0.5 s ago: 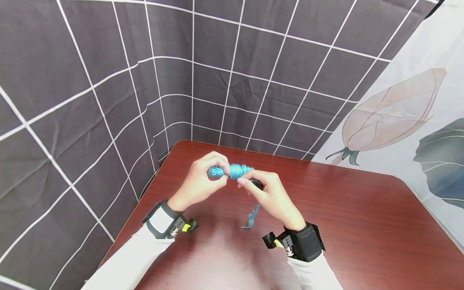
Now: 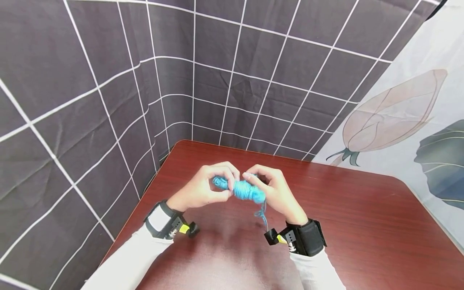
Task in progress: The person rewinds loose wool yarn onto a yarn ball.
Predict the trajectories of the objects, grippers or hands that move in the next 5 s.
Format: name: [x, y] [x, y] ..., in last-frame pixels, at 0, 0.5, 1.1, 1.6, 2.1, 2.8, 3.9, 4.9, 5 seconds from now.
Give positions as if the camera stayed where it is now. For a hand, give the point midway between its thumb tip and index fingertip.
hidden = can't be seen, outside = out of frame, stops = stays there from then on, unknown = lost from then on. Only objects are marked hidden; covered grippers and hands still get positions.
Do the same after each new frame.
blue yarn ball: [241, 189] [234, 168] [239, 181] [234, 169] [242, 194] [234, 176] [236, 176] [233, 164] [234, 173]
left hand: [234, 190] [231, 175] [234, 186] [232, 176] [235, 196] [232, 181] [233, 182] [230, 170] [231, 178]
right hand: [247, 180] [243, 185] [247, 185] [244, 187] [247, 184] [242, 189] [248, 183] stops

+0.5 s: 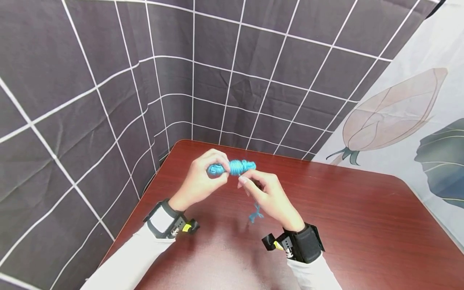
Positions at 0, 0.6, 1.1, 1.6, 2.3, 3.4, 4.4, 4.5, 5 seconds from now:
blue yarn ball: [233, 168] [239, 181] [234, 169] [241, 194] [234, 175] [235, 176] [232, 164] [233, 173] [242, 190]
left hand: [231, 174] [234, 185] [232, 175] [235, 196] [231, 181] [232, 182] [229, 169] [231, 178] [235, 193]

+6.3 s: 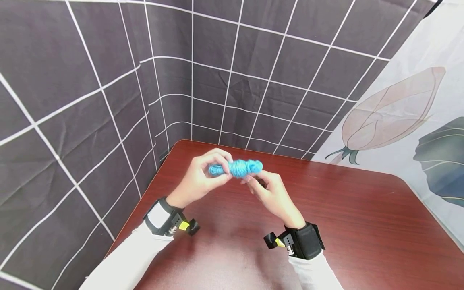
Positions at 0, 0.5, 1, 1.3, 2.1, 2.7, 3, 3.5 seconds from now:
blue yarn ball: [236, 168] [235, 169] [242, 196] [239, 175] [239, 175] [243, 187] [238, 191] hidden
left hand: [232, 176] [233, 175] [236, 199] [235, 182] [238, 181] [240, 189] [239, 193] unknown
right hand: [248, 182] [246, 182] [248, 184] [250, 186] [250, 183] [246, 186] [241, 193] unknown

